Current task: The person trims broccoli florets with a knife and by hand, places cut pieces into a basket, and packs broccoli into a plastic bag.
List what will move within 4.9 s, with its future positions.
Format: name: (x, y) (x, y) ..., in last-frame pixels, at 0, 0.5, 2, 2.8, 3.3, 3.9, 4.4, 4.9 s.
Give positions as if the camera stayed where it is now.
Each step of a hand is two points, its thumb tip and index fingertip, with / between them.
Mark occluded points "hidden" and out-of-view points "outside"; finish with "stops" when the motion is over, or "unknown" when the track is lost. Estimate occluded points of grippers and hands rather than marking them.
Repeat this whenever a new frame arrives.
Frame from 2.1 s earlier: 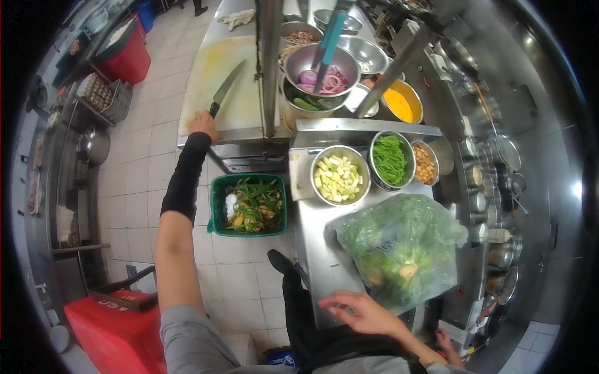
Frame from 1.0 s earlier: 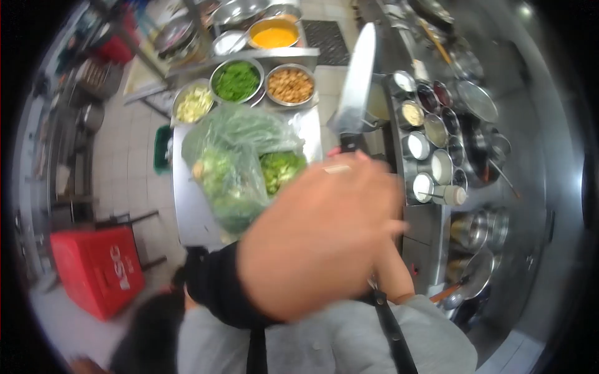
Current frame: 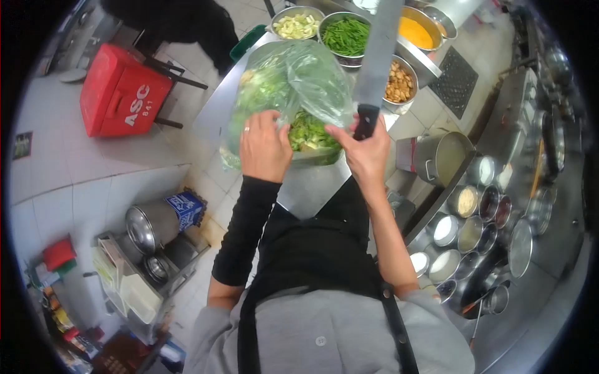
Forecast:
large kitchen knife with black handle: (375, 70) (347, 34) (348, 96) (369, 101) (360, 90) (316, 96) (290, 109) (276, 102)
broccoli head with pale cut stem: (311, 133) (311, 133) (311, 133) (323, 135) (279, 109) (277, 124) (275, 128) (269, 126)
left hand: (285, 127)/(277, 115) (250, 101)/(246, 107) (282, 144)/(290, 133) (329, 141)/(307, 100) (261, 102)/(250, 108) (272, 125)/(254, 114) (273, 128)/(265, 127) (265, 131)/(266, 129)
right hand: (327, 128)/(354, 122) (332, 88)/(342, 89) (325, 152)/(329, 144) (347, 150)/(350, 146) (336, 148)/(343, 148) (308, 148)/(315, 154) (300, 160)/(311, 154) (291, 151)/(304, 151)

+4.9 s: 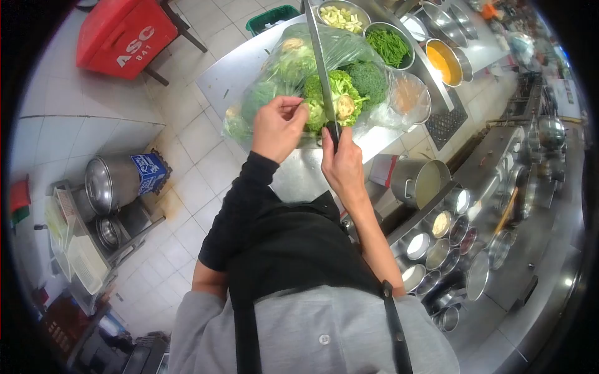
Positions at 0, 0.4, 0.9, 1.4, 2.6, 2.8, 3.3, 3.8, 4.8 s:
large kitchen knife with black handle: (324, 80) (312, 86) (359, 92) (362, 94) (392, 81) (392, 90) (395, 100) (410, 117) (361, 103)
broccoli head with pale cut stem: (339, 101) (337, 124) (337, 124) (340, 138) (361, 93) (356, 98) (342, 123) (321, 171) (309, 150)
small broccoli floret: hidden (286, 113) (291, 126) hidden (304, 117) (298, 126) (284, 147) (281, 171) (278, 163)
left hand: (306, 105)/(301, 104) (267, 109)/(280, 107) (276, 124)/(291, 115) (331, 153)/(339, 117) (319, 110)/(303, 85) (320, 118)/(306, 95) (303, 142)/(288, 135) (297, 168)/(296, 170) (295, 158)/(288, 158)
right hand: (323, 134)/(335, 138) (318, 140)/(329, 143) (345, 139)/(340, 146) (351, 139)/(344, 145) (393, 123)/(391, 122) (391, 130)/(390, 129) (392, 139)/(392, 139) (389, 153)/(389, 151) (353, 148)/(355, 143)

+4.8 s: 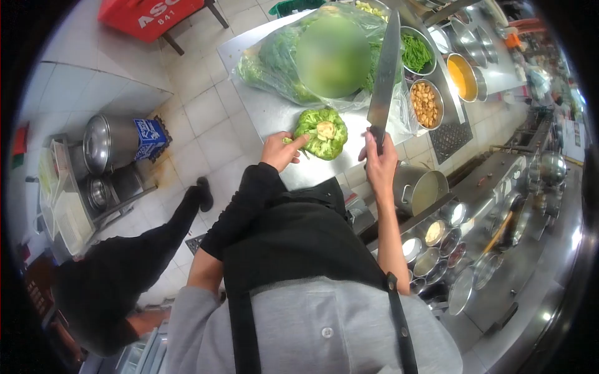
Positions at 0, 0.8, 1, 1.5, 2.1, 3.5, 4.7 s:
large kitchen knife with black handle: (381, 95) (361, 140) (372, 135) (360, 147) (350, 145) (284, 87) (327, 139)
broccoli head with pale cut stem: (321, 133) (330, 150) (323, 141) (316, 129) (308, 137) stops
small broccoli floret: (287, 141) (287, 139) (287, 139) (287, 137) (258, 144) (146, 190) (70, 179)
white perforated plastic basket: (72, 221) (72, 221) (72, 221) (72, 221) (72, 221) (72, 221) (83, 191)
left hand: (306, 138)/(298, 139) (329, 144)/(322, 119) (319, 133)/(310, 121) (305, 132)/(288, 123) (250, 134)/(262, 127) (138, 187)/(138, 187) (111, 228)/(111, 227)
right hand: (367, 137)/(369, 133) (358, 177)/(364, 170) (366, 174)/(369, 170) (359, 184)/(363, 181) (352, 185)/(357, 183) (280, 113)/(282, 124) (319, 131)/(320, 135)

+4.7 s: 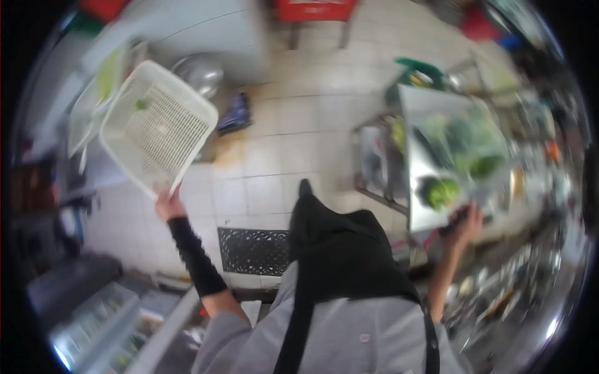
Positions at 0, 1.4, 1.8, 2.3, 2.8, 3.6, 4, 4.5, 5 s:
large kitchen knife with black handle: (475, 208) (472, 281) (465, 275) (481, 335) (485, 315) (452, 284) (460, 289) (446, 285) (447, 286)
small broccoli floret: (141, 105) (535, 118) (495, 115) (446, 257) (400, 247) (391, 204) (403, 209) (396, 206) (399, 204)
white perforated plastic basket: (157, 129) (521, 158) (502, 157) (473, 286) (427, 257) (407, 218) (417, 222) (410, 220) (412, 219)
left hand: (172, 190)/(171, 187) (501, 155)/(497, 135) (488, 144)/(483, 126) (462, 262)/(464, 249) (393, 245)/(399, 237) (383, 205)/(381, 194) (391, 227)/(395, 212) (386, 223)/(383, 218) (390, 223)/(387, 212)
right hand: (474, 201)/(470, 202) (458, 288)/(459, 284) (449, 284)/(451, 282) (465, 339)/(468, 338) (472, 323)/(474, 321) (441, 290)/(443, 288) (447, 296)/(451, 294) (431, 294)/(436, 292) (433, 295)/(437, 293)

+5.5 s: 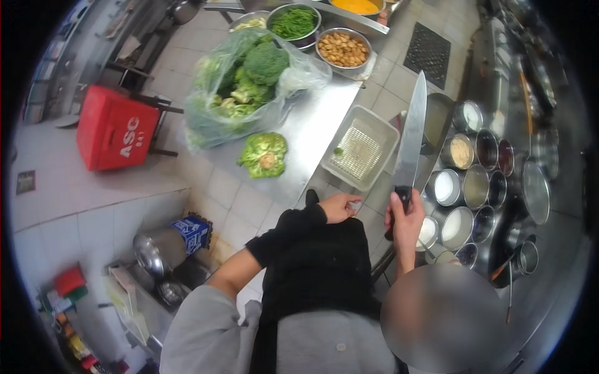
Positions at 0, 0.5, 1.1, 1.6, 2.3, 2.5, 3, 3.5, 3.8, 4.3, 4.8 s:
large kitchen knife with black handle: (408, 157) (333, 143) (285, 147) (288, 170) (279, 172) (270, 167) (276, 169) (266, 162) (260, 164) (280, 155) (313, 180)
left hand: (354, 212)/(360, 199) (253, 150)/(245, 130) (251, 156)/(240, 146) (252, 157)/(246, 149) (251, 154)/(242, 149) (253, 151)/(242, 145) (252, 153)/(242, 148) (252, 153)/(242, 148) (253, 151)/(242, 146) (244, 153)/(240, 144) (253, 158)/(252, 144)
right hand: (393, 195)/(395, 195) (336, 181)/(350, 187) (297, 182)/(304, 171) (318, 210)/(301, 179) (320, 212)/(293, 181) (317, 211)/(287, 177) (318, 212)/(292, 177) (309, 203)/(280, 166) (294, 202)/(279, 168) (324, 213)/(302, 169) (341, 221)/(330, 188)

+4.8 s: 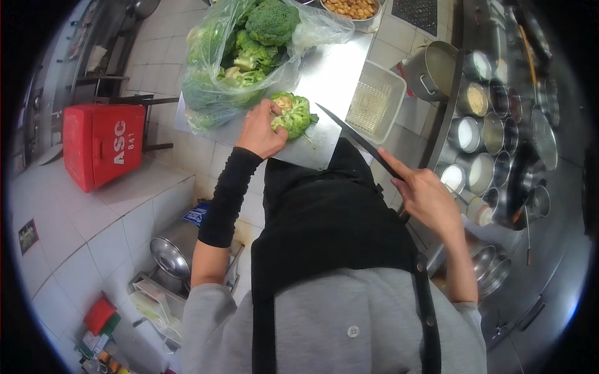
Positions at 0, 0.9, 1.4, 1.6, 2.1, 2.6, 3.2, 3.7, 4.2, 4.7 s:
large kitchen knife with black handle: (363, 142) (325, 115) (295, 99) (276, 77) (369, 57) (417, 75) (332, 115) (310, 137) (313, 135) (305, 127)
broccoli head with pale cut stem: (291, 114) (282, 113) (282, 113) (282, 113) (282, 113) (282, 113) (279, 116) (276, 109) (278, 107) (283, 105)
small broccoli floret: hidden (259, 82) (240, 64) (244, 69) (275, 80) hidden hidden (374, 87) stops
left hand: (278, 127)/(274, 112) (262, 92)/(256, 87) (242, 71)/(234, 70) (239, 71)/(232, 71) (269, 84)/(266, 75) (388, 109)/(379, 94) (269, 125)/(254, 110) (280, 126)/(259, 111) (280, 125)/(260, 110) (278, 122)/(261, 107)
right hand: (399, 182)/(383, 148) (367, 173)/(351, 135) (346, 162)/(316, 116) (321, 126)/(293, 84) (382, 103)/(387, 63) (417, 120)/(432, 90) (365, 155)/(365, 142) (359, 174)/(329, 142) (361, 169)/(333, 137) (348, 158)/(317, 124)

